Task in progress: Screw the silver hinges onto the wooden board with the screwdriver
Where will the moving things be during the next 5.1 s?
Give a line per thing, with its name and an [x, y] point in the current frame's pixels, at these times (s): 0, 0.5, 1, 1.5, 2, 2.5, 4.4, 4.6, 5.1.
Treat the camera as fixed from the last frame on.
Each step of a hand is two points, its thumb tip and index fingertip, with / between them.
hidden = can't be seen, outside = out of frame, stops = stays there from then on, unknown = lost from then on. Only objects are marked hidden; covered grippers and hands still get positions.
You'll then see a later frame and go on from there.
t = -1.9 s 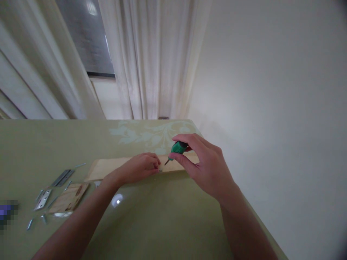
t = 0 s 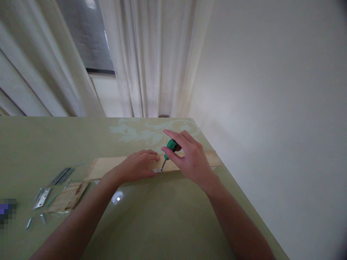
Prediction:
green-handled screwdriver: [168, 153] [164, 153] [163, 154] [158, 153] [157, 153] [157, 154] [153, 161] [169, 148] [186, 154]
left hand: [153, 173]/[161, 161] [154, 173]/[160, 163] [154, 174]/[161, 163] [152, 175]/[154, 167] [152, 174]/[155, 166] [152, 174]/[155, 166] [153, 175]/[158, 165] [153, 174]/[159, 162] [157, 174]/[163, 157]
right hand: [164, 148]/[163, 132] [160, 150]/[156, 134] [162, 149]/[156, 143] [159, 149]/[151, 137] [158, 149]/[152, 138] [158, 149]/[153, 139] [154, 162]/[145, 151] [177, 140]/[176, 123] [183, 154]/[188, 140]

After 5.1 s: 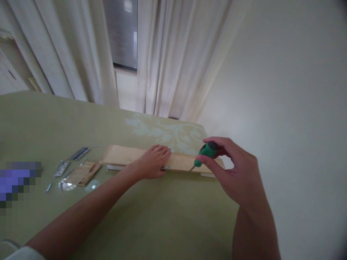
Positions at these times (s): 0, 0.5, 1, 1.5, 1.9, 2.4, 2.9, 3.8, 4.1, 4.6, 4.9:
green-handled screwdriver: [203, 156] [187, 175] [172, 182] [175, 175] [199, 164] [189, 176] [193, 180] [194, 174] [197, 173] [193, 162] [174, 148]
left hand: [163, 172]/[170, 156] [163, 170]/[169, 159] [168, 161]/[171, 152] [165, 163]/[167, 155] [157, 170]/[169, 155] [151, 168]/[165, 152] [151, 168]/[164, 153] [155, 171]/[165, 160] [162, 179]/[162, 172] [161, 171]/[166, 153] [161, 171]/[165, 156]
right hand: [199, 156]/[206, 143] [181, 181]/[190, 171] [175, 186]/[174, 176] [186, 177]/[181, 174] [201, 165]/[201, 163] [194, 171]/[192, 175] [202, 176]/[199, 180] [205, 173]/[199, 175] [209, 172]/[202, 175] [197, 152]/[201, 155] [175, 137]/[176, 139]

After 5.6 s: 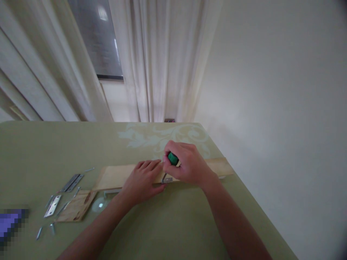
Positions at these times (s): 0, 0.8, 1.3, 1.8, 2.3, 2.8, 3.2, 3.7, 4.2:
green-handled screwdriver: [170, 164] [166, 165] [161, 168] [167, 167] [163, 165] [163, 166] [163, 165] [165, 165] [167, 164]
right hand: [166, 158]/[168, 159] [160, 159]/[165, 157] [155, 156]/[159, 155] [158, 155]/[166, 154] [153, 156]/[165, 155] [152, 153]/[161, 150] [153, 154]/[160, 146] [155, 152]/[159, 147] [158, 149]/[162, 144]

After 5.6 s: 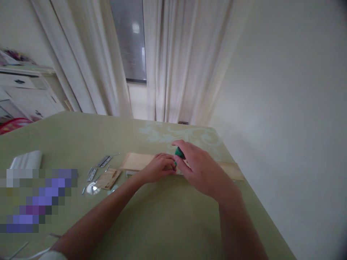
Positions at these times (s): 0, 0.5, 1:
right hand: [174, 155]/[174, 150] [175, 143]/[178, 144] [175, 151]/[181, 149]

